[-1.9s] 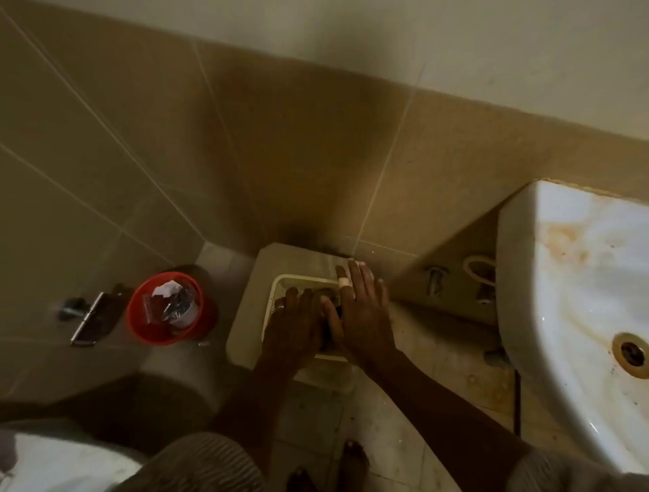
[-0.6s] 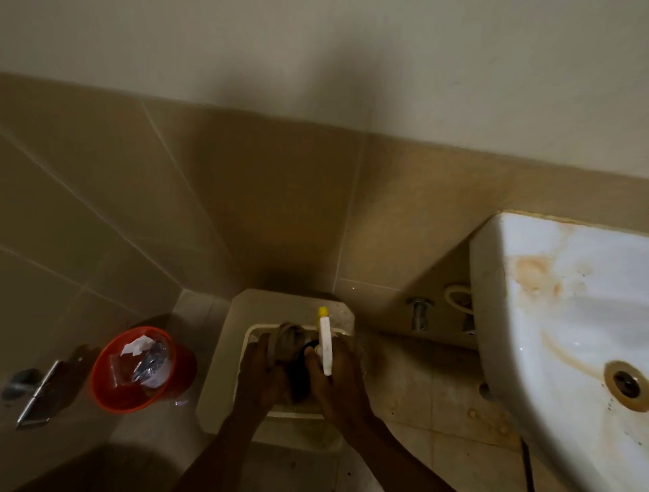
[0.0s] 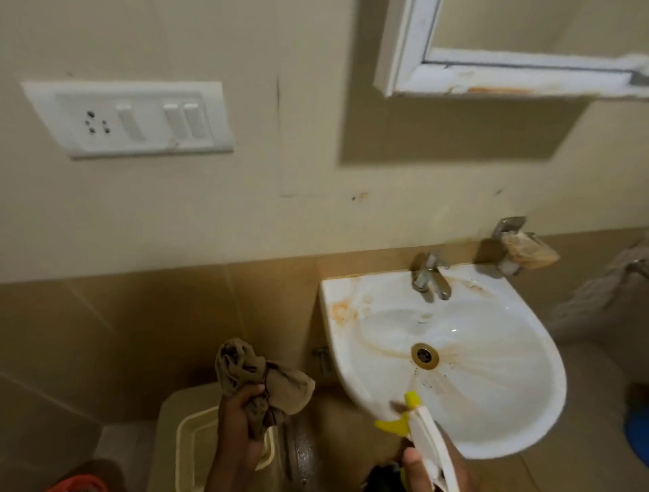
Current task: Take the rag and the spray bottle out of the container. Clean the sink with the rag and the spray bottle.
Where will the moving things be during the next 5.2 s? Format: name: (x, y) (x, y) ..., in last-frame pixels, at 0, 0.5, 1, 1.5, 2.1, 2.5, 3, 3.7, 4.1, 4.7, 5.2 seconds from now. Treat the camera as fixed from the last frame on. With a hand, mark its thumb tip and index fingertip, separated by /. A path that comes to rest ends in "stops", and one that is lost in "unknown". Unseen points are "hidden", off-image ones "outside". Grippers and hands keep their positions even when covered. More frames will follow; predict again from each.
brown cloth rag: (264, 383) (316, 316) (343, 286) (403, 266) (392, 300) (367, 317) (364, 354) (398, 284) (370, 285) (357, 341) (397, 280)
black spray bottle with white and yellow trigger: (404, 462) (508, 415) (509, 382) (500, 371) (484, 361) (481, 373) (477, 371) (482, 350) (477, 343) (470, 355) (497, 348)
left hand: (265, 386)/(269, 374) (321, 321)/(305, 311) (348, 306)/(340, 284) (406, 291)/(407, 263) (381, 307)/(396, 295) (365, 314)/(363, 316) (364, 357)/(361, 361) (394, 292)/(398, 285) (368, 291)/(368, 285) (347, 344)/(359, 340) (400, 288)/(396, 277)
right hand: (395, 428)/(382, 402) (462, 342)/(458, 370) (468, 325)/(469, 346) (474, 328)/(470, 347) (466, 319)/(455, 329) (461, 328)/(449, 338) (457, 320)/(440, 331) (467, 314)/(456, 312) (462, 305)/(445, 316) (450, 317)/(440, 316) (478, 309)/(465, 313)

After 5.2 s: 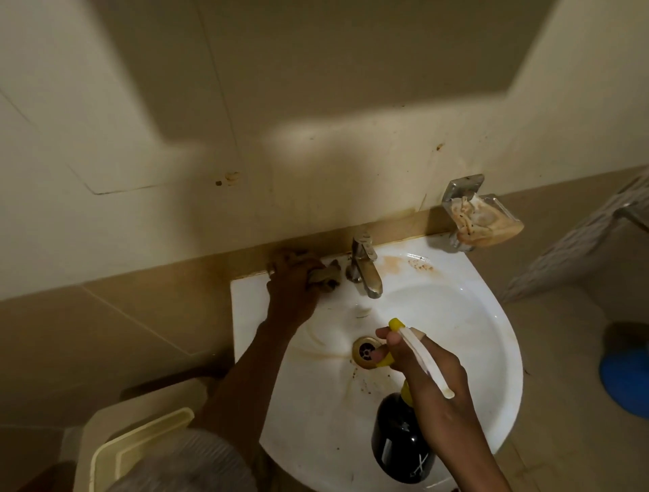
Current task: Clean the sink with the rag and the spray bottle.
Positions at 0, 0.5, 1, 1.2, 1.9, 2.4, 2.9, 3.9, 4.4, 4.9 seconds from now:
brown cloth rag: (320, 274) (350, 295) (337, 283) (331, 289) (285, 346) (339, 353) (324, 350) (341, 444) (373, 472) (325, 374)
black spray bottle with white and yellow trigger: (402, 410) (379, 402) (383, 400) (383, 401) (385, 426) (417, 426) (411, 426) (415, 440) (412, 421) (445, 434)
left hand: (323, 285)/(321, 268) (341, 302)/(346, 288) (332, 285)/(339, 281) (320, 289)/(329, 285) (273, 351)/(287, 342) (336, 358)/(341, 352) (326, 354)/(324, 344) (327, 449)/(326, 441) (374, 461)/(388, 449) (333, 392)/(318, 363)
right hand: (394, 333)/(375, 342) (383, 326)/(360, 329) (389, 326)/(368, 326) (389, 326)/(369, 324) (386, 347)/(363, 344) (417, 341)/(391, 351) (414, 343)/(391, 353) (419, 350)/(388, 348) (412, 328)/(385, 337) (437, 342)/(412, 349)

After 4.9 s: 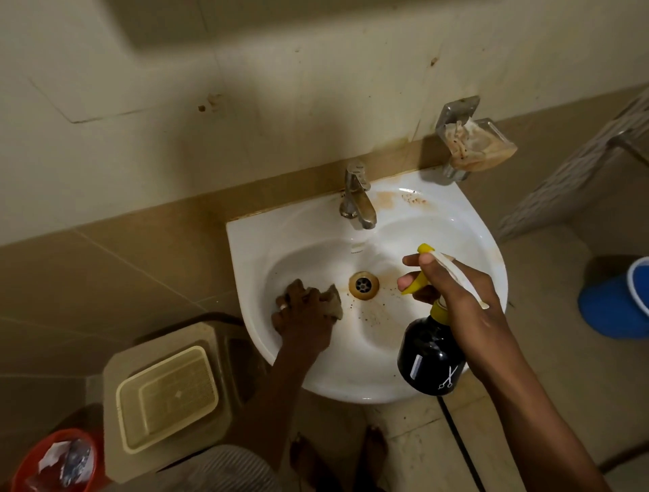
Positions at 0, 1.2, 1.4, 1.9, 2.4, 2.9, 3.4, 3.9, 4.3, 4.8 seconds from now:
brown cloth rag: (324, 303) (304, 284) (314, 281) (373, 285) (316, 287) (311, 308) (378, 313) (432, 316) (395, 317) (403, 318)
black spray bottle with white and yellow trigger: (434, 331) (436, 393) (453, 397) (489, 379) (458, 349) (457, 361) (519, 360) (532, 349) (518, 351) (518, 353)
left hand: (332, 318)/(317, 295) (316, 300)/(289, 291) (325, 300)/(299, 285) (385, 300)/(361, 282) (321, 293)/(321, 277) (311, 318)/(296, 295) (392, 323)/(365, 310) (422, 324)/(428, 321) (377, 306)/(370, 298) (420, 330)/(390, 305)
right hand: (428, 253)/(405, 262) (391, 317)/(396, 342) (409, 314)/(411, 329) (449, 302)/(445, 324) (427, 273)/(414, 292) (427, 285)/(410, 303) (496, 281)/(466, 286) (516, 272)/(486, 274) (506, 274)/(478, 276) (509, 277)/(479, 280)

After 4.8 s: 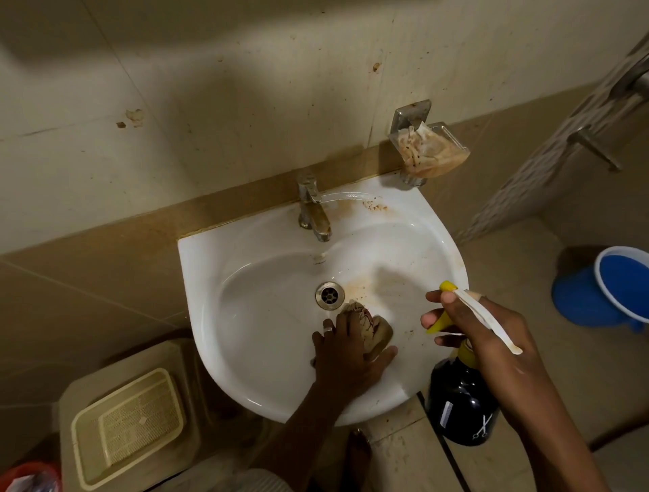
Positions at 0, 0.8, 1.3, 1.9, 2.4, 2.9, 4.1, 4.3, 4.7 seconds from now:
brown cloth rag: (367, 330) (404, 374) (334, 412) (250, 323) (285, 292) (370, 330) (435, 289) (455, 316) (372, 306)
black spray bottle with white and yellow trigger: (464, 375) (477, 387) (419, 405) (402, 401) (422, 401) (472, 397) (526, 377) (516, 384) (542, 413)
left hand: (383, 342)/(355, 316) (403, 398)/(401, 377) (322, 454)/(339, 407) (252, 340)/(254, 314) (302, 307)/(280, 288) (383, 341)/(360, 327) (465, 296)/(446, 283) (486, 339)/(476, 326) (378, 311)/(374, 316)
right hand: (454, 294)/(428, 297) (463, 304)/(444, 310) (402, 321)/(388, 326) (392, 314)/(375, 322) (411, 317)/(393, 323) (463, 311)/(442, 316) (526, 298)/(492, 300) (520, 300)/(484, 303) (559, 324)/(514, 319)

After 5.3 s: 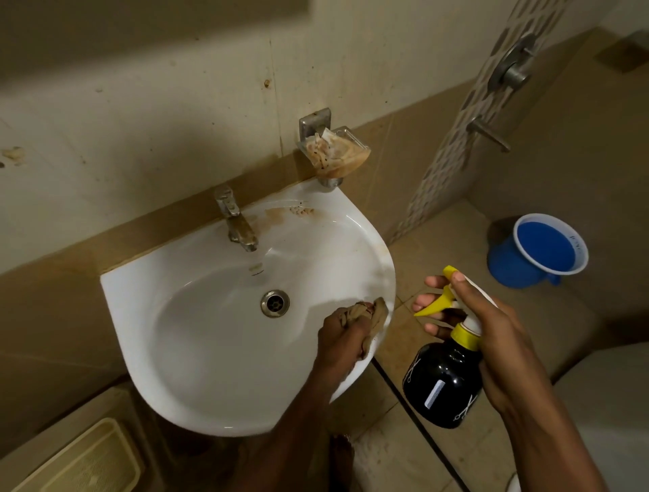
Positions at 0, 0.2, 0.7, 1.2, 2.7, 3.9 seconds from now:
brown cloth rag: (365, 320) (407, 322) (330, 238) (397, 253) (333, 245) (257, 382)
black spray bottle with white and yellow trigger: (453, 357) (466, 357) (485, 355) (492, 338) (464, 309) (462, 336)
left hand: (368, 323)/(368, 332) (433, 327)/(418, 318) (350, 239)/(342, 238) (408, 269)/(396, 251) (353, 242)/(327, 241) (270, 387)/(263, 372)
right hand: (457, 278)/(425, 282) (473, 278)/(441, 280) (495, 279)/(458, 278) (495, 265)/(460, 267) (465, 244)/(436, 253) (466, 256)/(434, 258)

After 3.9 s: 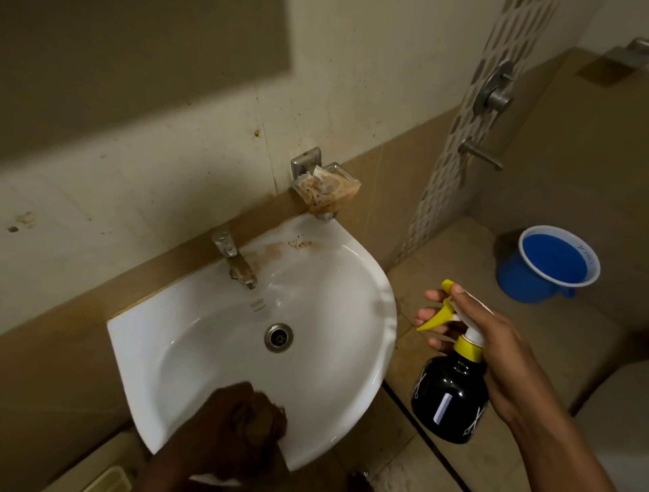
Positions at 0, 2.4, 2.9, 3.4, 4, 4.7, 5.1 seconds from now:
brown cloth rag: (260, 426) (259, 250) (305, 240) (374, 274) (346, 319) (383, 284) (374, 373)
black spray bottle with white and yellow trigger: (458, 371) (378, 318) (404, 317) (436, 316) (438, 329) (455, 342) (444, 359)
left hand: (272, 431)/(266, 414) (286, 238)/(244, 240) (328, 236)/(305, 222) (370, 273)/(377, 248) (335, 305)/(345, 297) (402, 290)/(384, 283) (385, 402)/(374, 380)
right hand: (454, 289)/(425, 291) (351, 265)/(346, 278) unknown

